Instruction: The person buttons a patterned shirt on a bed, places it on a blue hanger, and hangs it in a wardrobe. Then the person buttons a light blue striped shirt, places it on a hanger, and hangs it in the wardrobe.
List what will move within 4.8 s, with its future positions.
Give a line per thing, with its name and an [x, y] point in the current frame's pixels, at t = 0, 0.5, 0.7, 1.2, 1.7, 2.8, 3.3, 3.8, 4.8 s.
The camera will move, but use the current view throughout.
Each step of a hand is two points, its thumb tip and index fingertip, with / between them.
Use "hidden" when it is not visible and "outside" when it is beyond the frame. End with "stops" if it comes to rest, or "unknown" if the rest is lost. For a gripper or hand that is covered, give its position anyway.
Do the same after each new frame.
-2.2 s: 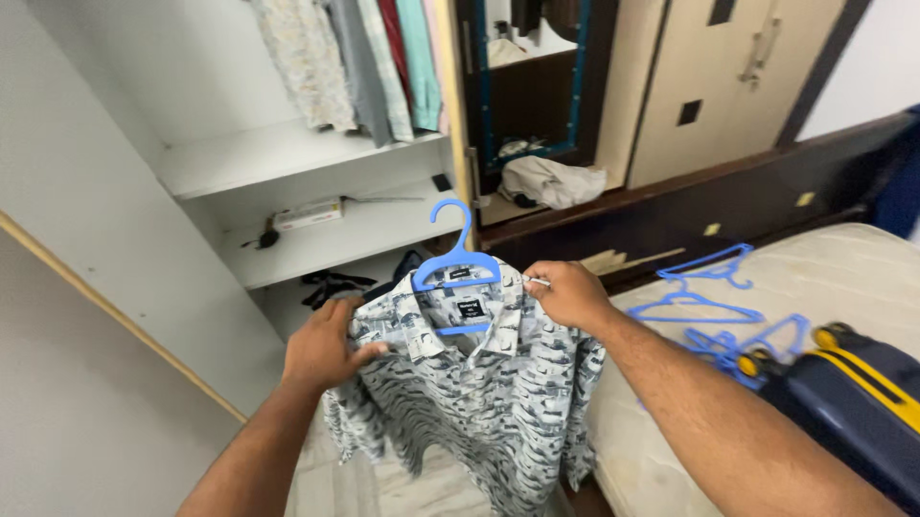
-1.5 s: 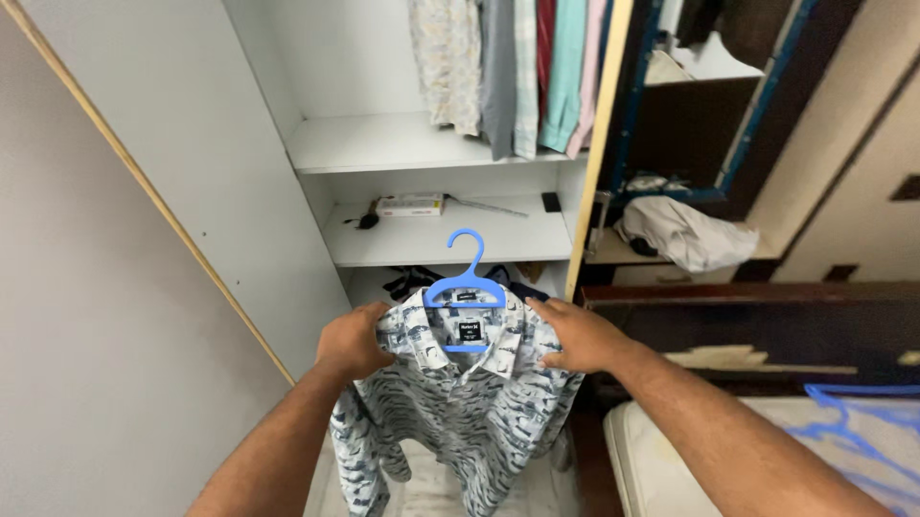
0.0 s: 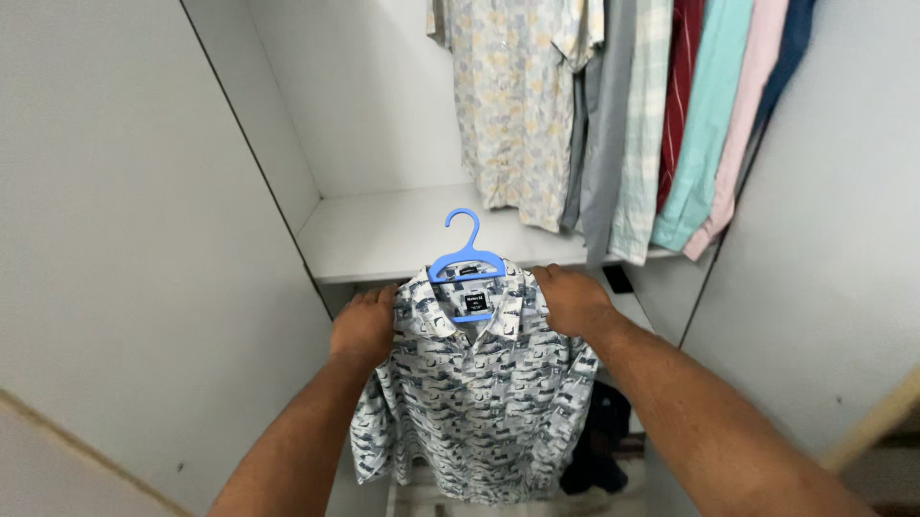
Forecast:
white and navy patterned shirt: [471, 385] [475, 279] [477, 255] [469, 199] [454, 193] [464, 133] [482, 121] [468, 119] [510, 139]
blue plastic hanger: [467, 260] [452, 151] [452, 126] [448, 63] [439, 70] outside outside outside hidden
left hand: [380, 321]/[390, 286] [380, 226]/[385, 183] [384, 199]/[387, 157] [382, 133]/[387, 99] [384, 125]/[391, 93] [401, 59]/[408, 23] [440, 77]/[448, 34] [469, 74]/[452, 34] [714, 178]/[721, 157]
right hand: [556, 317]/[541, 274] [529, 202]/[517, 162] [529, 176]/[515, 136] [527, 116]/[513, 70] [495, 138]/[498, 109] [514, 45]/[494, 5] outside [518, 65]/[505, 6] [881, 291]/outside

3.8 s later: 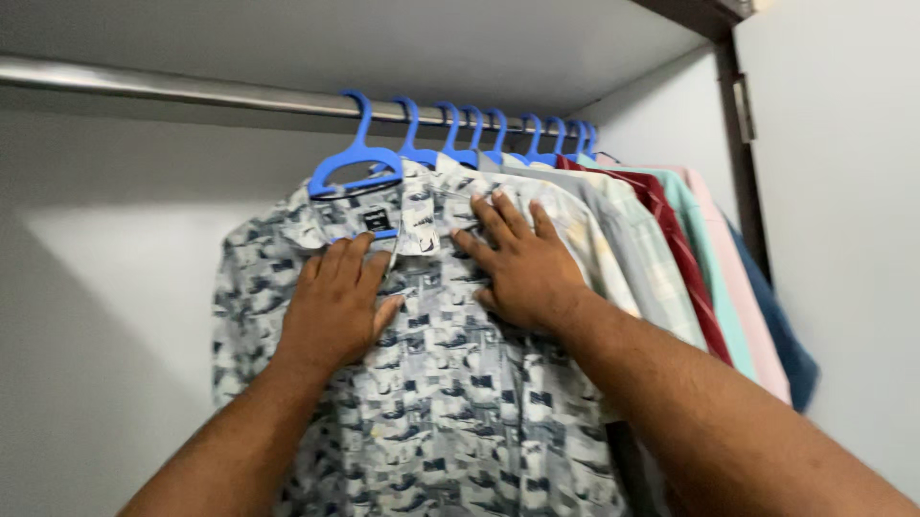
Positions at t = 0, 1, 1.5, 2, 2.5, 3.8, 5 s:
white and navy patterned shirt: [417, 366] [507, 396] hidden hidden hidden hidden hidden
left hand: [397, 301]/[382, 251] [829, 441]/[853, 423] outside unknown
right hand: [479, 298]/[458, 233] outside unknown

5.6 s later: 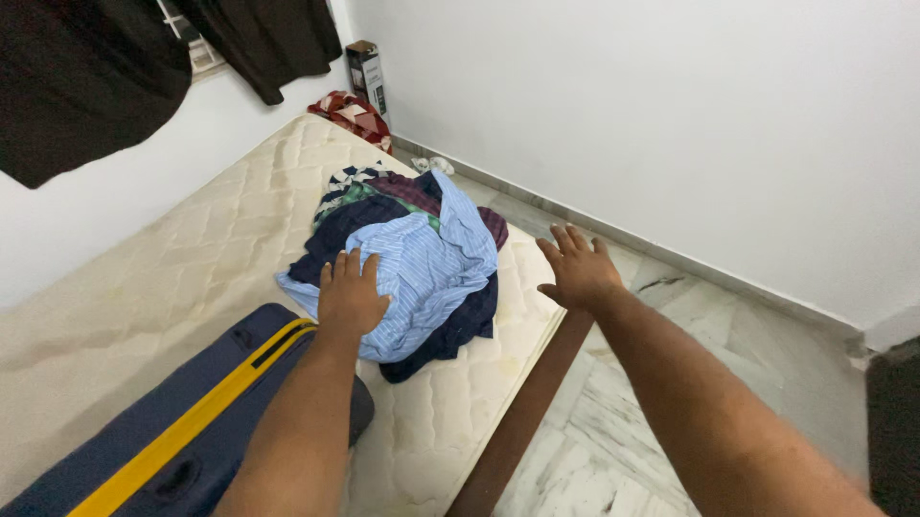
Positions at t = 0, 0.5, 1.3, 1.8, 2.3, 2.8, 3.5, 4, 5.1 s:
light blue striped shirt: [417, 270] [417, 270] [417, 270] [417, 270] [417, 270] [434, 261] [460, 264] [493, 276] [436, 379]
left hand: [388, 298]/[372, 253] [387, 288]/[370, 250] [422, 299]/[388, 277] [447, 307]/[419, 286] [469, 313]/[455, 305] [486, 275]/[476, 278] [449, 269]/[431, 240] [468, 226]/[472, 224] [403, 435]/[366, 423]
right hand: [541, 290]/[542, 238] [512, 258]/[510, 214] [519, 237]/[503, 205] [523, 262]/[505, 237] [508, 297]/[494, 275] [483, 269]/[483, 285] [497, 257]/[479, 247] [548, 218]/[515, 201] [496, 289]/[449, 269]

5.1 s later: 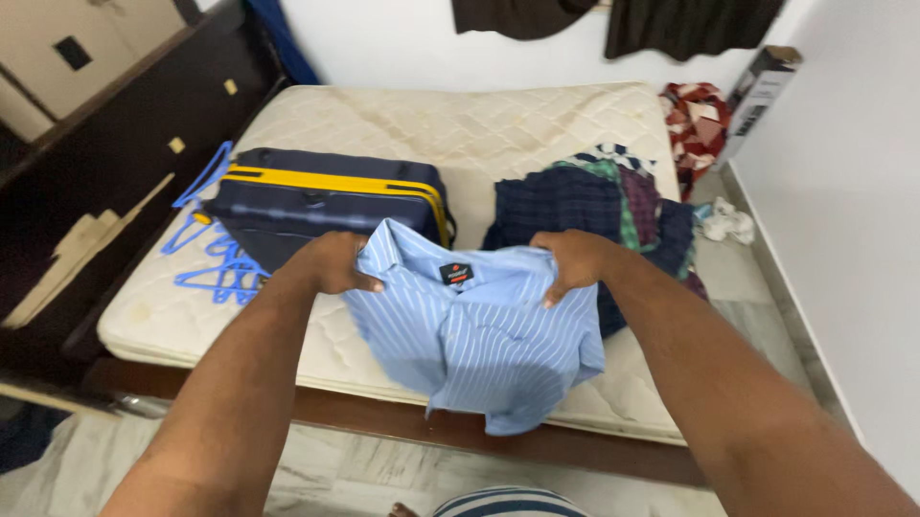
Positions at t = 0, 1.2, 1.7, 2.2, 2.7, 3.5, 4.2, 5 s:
light blue striped shirt: [474, 330] [362, 285] [354, 264] [367, 261] [359, 241] [363, 244] [365, 245] [373, 242]
left hand: [375, 292]/[372, 265] [197, 195]/[206, 202] [206, 144]/[197, 148] [251, 139]/[249, 144] [290, 143]/[281, 109] [328, 163]/[327, 172] [331, 167]/[331, 172] [336, 171]/[338, 176]
right hand: [552, 301]/[539, 253] [401, 176]/[407, 172] [412, 155]/[417, 152] [422, 150]/[435, 158] [386, 122]/[400, 103] [332, 171]/[337, 172] [339, 173]/[343, 182] [345, 175]/[349, 184]

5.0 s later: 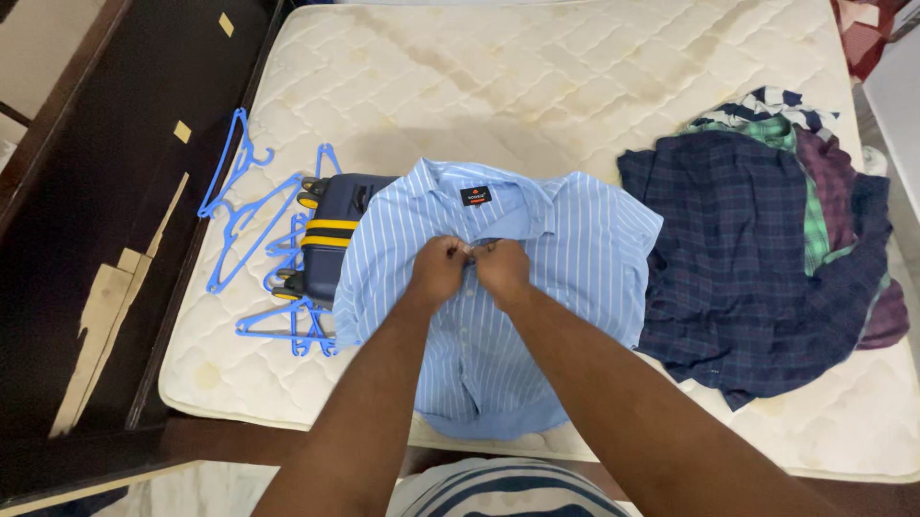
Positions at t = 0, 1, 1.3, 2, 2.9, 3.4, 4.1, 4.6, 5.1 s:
light blue striped shirt: [492, 299] [474, 303] [479, 303] [444, 276] [454, 284] stops
left hand: [465, 249]/[467, 254] [359, 235]/[326, 228] [353, 267]/[344, 271] [322, 139]/[290, 118] [471, 240]/[467, 243] [474, 247]/[478, 251] [475, 249]/[478, 254] [452, 255]/[455, 238] [342, 249]/[305, 245]
right hand: [475, 249]/[480, 259] [624, 269]/[660, 269] [626, 281]/[634, 295] [610, 217]/[644, 219] [540, 337]/[544, 288] [484, 241]/[480, 244] [484, 248]/[480, 259] [507, 235]/[502, 243] [607, 279]/[669, 286]

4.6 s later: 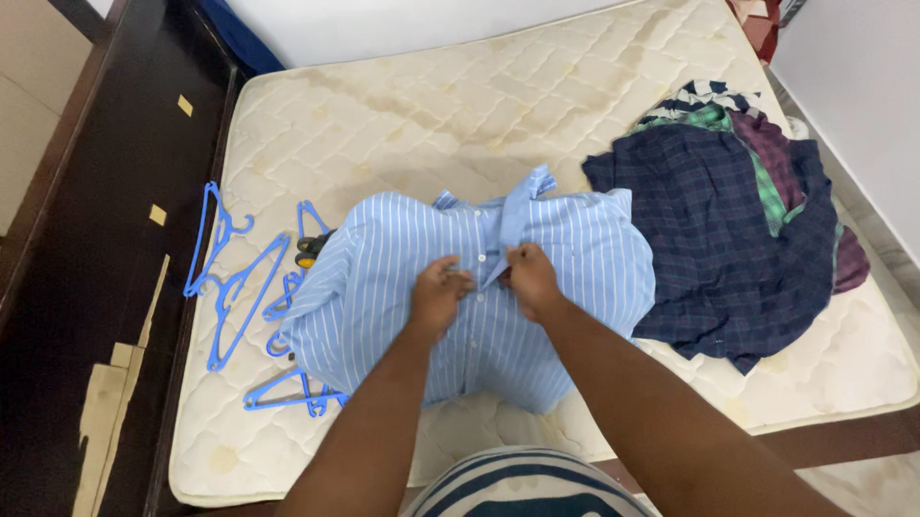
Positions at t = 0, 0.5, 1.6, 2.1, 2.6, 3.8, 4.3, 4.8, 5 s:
left hand: [461, 275]/[459, 259] [356, 288]/[317, 291] [487, 274]/[477, 264] [495, 276]/[493, 284] [493, 284]/[495, 286] [341, 263]/[347, 271] [422, 279]/[365, 255] [491, 291]/[481, 286] [488, 285]/[487, 284]
right hand: [508, 247]/[505, 255] [611, 269]/[666, 265] [509, 271]/[503, 267] [501, 280]/[499, 283] [503, 276]/[500, 287] [633, 230]/[624, 236] [513, 281]/[512, 285] [504, 291]/[495, 274] [499, 295]/[498, 298]

